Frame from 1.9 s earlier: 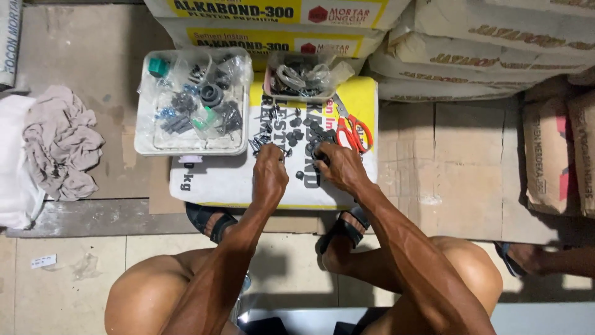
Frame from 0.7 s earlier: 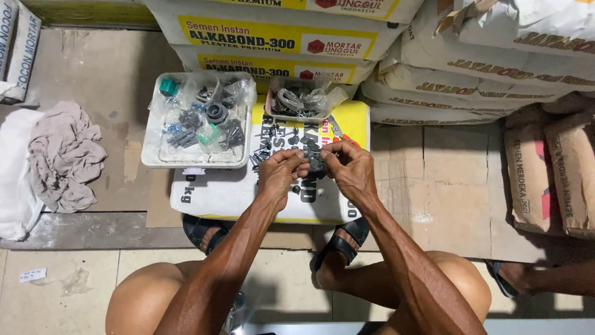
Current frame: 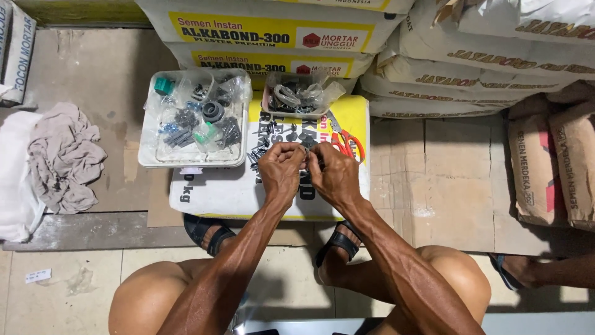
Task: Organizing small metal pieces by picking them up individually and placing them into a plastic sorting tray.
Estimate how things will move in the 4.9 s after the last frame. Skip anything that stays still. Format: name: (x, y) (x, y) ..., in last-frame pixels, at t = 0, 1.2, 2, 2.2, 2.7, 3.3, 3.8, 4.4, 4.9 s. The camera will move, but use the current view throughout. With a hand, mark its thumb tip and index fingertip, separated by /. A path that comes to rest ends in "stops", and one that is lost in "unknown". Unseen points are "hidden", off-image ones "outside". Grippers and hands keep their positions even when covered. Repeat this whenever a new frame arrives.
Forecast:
thin silver metal pin: (309, 153) (309, 146) (308, 152) (307, 147) (295, 148) hidden hidden (295, 154) (295, 154)
small black washer: (305, 151) (306, 141) (307, 145) (305, 144) (294, 151) (290, 164) (289, 161) (293, 157) (290, 161)
small dark screw: hidden hidden hidden hidden hidden (272, 160) (283, 161) stops
left hand: (301, 150)/(301, 145) (297, 141)/(300, 137) (303, 143)/(304, 144) (303, 144)/(304, 145) (273, 163)/(270, 168) (268, 161)/(269, 160) (284, 166)/(284, 162) (296, 147)/(293, 157) (295, 153)/(294, 154)
right hand: (313, 155)/(312, 156) (307, 158)/(312, 126) (302, 168)/(307, 141) (303, 164)/(308, 144) (295, 161)/(294, 156) (294, 169)/(288, 166) (286, 166)/(286, 162) (291, 160)/(292, 150) (293, 164)/(295, 156)

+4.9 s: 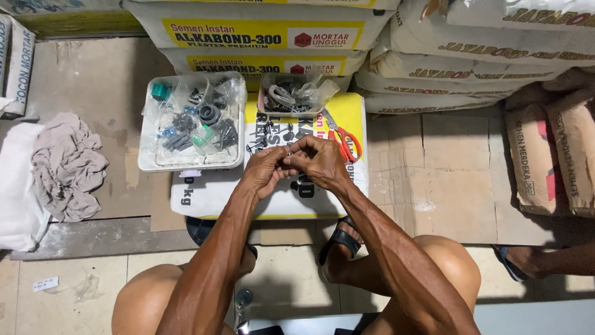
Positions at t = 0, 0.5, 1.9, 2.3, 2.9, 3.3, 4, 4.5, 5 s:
thin silver metal pin: (289, 152) (294, 163) (303, 162) (323, 162) (332, 144) (333, 144) (323, 150) (325, 146) (318, 145)
small black washer: (285, 159) (292, 168) (299, 165) (284, 167) (272, 169) hidden hidden hidden hidden
small dark screw: (283, 161) (291, 169) (297, 167) (282, 168) (271, 170) hidden hidden hidden hidden
small black washer: hidden hidden hidden hidden hidden (307, 165) (304, 168) (298, 153) (310, 145)
left hand: (290, 151)/(289, 153) (294, 166)/(292, 166) (300, 163)/(299, 162) (283, 156)/(280, 157) (280, 171)/(274, 168) (311, 173)/(307, 167) (304, 174)/(307, 174) (294, 156)/(298, 156) (306, 142)/(303, 140)
right hand: (288, 162)/(290, 154) (294, 172)/(298, 164) (308, 158)/(310, 159) (329, 144)/(332, 148) (335, 146)/(339, 144) (338, 148)/(337, 143) (329, 154)/(329, 150) (332, 152)/(329, 147) (327, 151)/(323, 149)

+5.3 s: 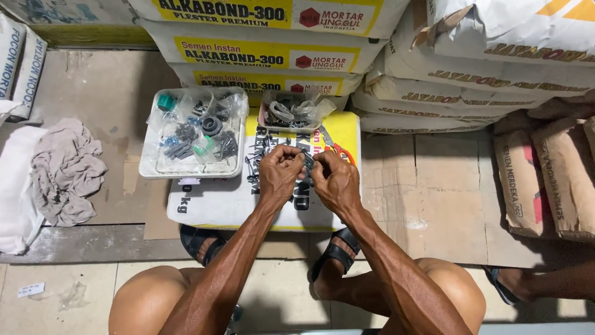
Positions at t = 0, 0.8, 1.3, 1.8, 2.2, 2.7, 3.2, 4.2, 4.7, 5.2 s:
thin silver metal pin: (311, 160) (314, 158) (307, 161) (309, 161) (307, 147) (305, 149) (313, 148) (299, 155) (292, 158) hidden
small black washer: (306, 159) (305, 154) (305, 158) (307, 161) (305, 141) (303, 141) (312, 145) (298, 153) (289, 160) (274, 171)
left hand: (303, 156)/(301, 153) (305, 152)/(303, 149) (298, 155)/(302, 154) (300, 163)/(305, 161) (297, 142)/(298, 141) (307, 149)/(301, 140) (312, 148)/(311, 141) (297, 150)/(296, 152) (278, 164)/(274, 163) (269, 180)/(266, 178)
right hand: (319, 164)/(312, 161) (317, 165)/(312, 159) (316, 163)/(310, 162) (315, 165)/(308, 166) (313, 150)/(310, 136) (309, 152)/(305, 136) (310, 154)/(313, 141) (303, 154)/(300, 147) (295, 166)/(292, 155) (275, 177)/(274, 169)

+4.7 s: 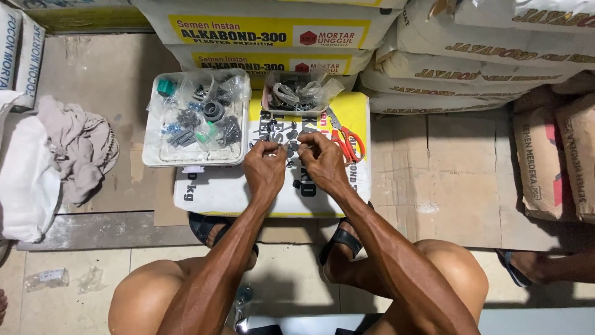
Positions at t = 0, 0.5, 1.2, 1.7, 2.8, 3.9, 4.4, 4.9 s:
thin silver metal pin: (299, 143) hidden hidden hidden (311, 151) (312, 151) (312, 149) (314, 140)
small black washer: (296, 145) (280, 156) (288, 154) (299, 149) (309, 150) stops
small dark screw: hidden (273, 161) (284, 156) (293, 153) (307, 152) stops
left hand: (284, 150)/(280, 148) (276, 166)/(273, 164) (285, 151)/(283, 149) (298, 142)/(288, 146) (308, 147)/(303, 148) (312, 146)/(307, 149) (314, 152)/(311, 156) (313, 150)/(311, 150)
right hand: (303, 151)/(298, 140) (282, 163)/(281, 155) (289, 157)/(287, 149) (296, 150)/(296, 143) (309, 152)/(311, 152) (310, 151)/(313, 144) (315, 151)/(315, 146) (326, 140)/(318, 135)

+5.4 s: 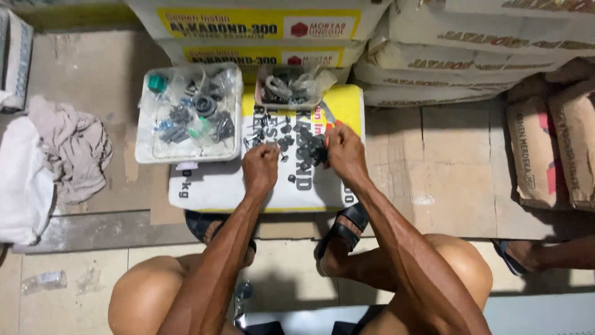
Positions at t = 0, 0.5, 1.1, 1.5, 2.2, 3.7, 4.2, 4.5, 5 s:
thin silver metal pin: (318, 134) (330, 133) (335, 133) (335, 128) (312, 139) (309, 135) (302, 127) (308, 128) (310, 128)
small black washer: hidden hidden (305, 157) (307, 132) (304, 133) (306, 134) (298, 120) stops
left hand: (277, 150)/(276, 154) (278, 154)/(273, 149) (306, 164)/(305, 165) (304, 131)/(304, 130) (301, 129)/(299, 127) (300, 136)/(307, 134) (292, 122)/(294, 120) (298, 124)/(299, 120) (297, 122)/(302, 120)
right hand: (334, 128)/(326, 140) (329, 140)/(327, 139) (337, 140)/(336, 135) (340, 138)/(336, 138) (316, 141)/(312, 144) (315, 138)/(311, 142) (310, 132)/(304, 124) (308, 132)/(305, 113) (309, 134)/(306, 117)

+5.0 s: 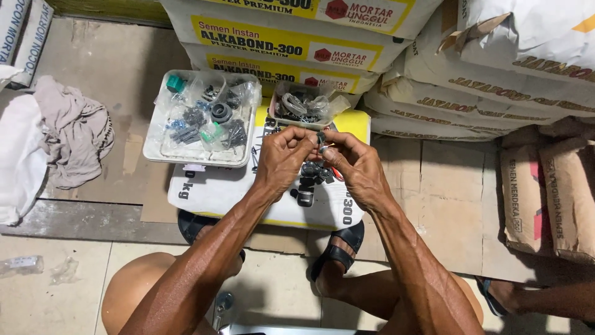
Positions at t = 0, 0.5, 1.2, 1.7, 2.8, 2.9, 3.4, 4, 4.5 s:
thin silver metal pin: (326, 146) (321, 144) (312, 147) (302, 167) (313, 161) (312, 162) (308, 155) (312, 156) (308, 162)
small black washer: (321, 138) (319, 141) (312, 144) (298, 169) (307, 163) (307, 164) (306, 154) (309, 156) (306, 164)
small dark screw: hidden hidden hidden hidden (271, 136) (276, 140) (302, 153) (305, 158) (302, 165)
left hand: (315, 139)/(319, 137) (313, 143)/(319, 143) (314, 145)/(311, 148) (282, 163)/(282, 154) (274, 151)/(274, 149) (279, 152)/(281, 154) (299, 158)/(302, 156) (310, 152)/(308, 150) (312, 162)/(308, 158)
right hand: (325, 152)/(323, 136) (322, 146)/(324, 144) (311, 152)/(312, 144) (300, 173)/(301, 162) (310, 166)/(308, 157) (309, 167)/(307, 158) (307, 161)/(305, 149) (308, 158)/(312, 147) (305, 169)/(311, 164)

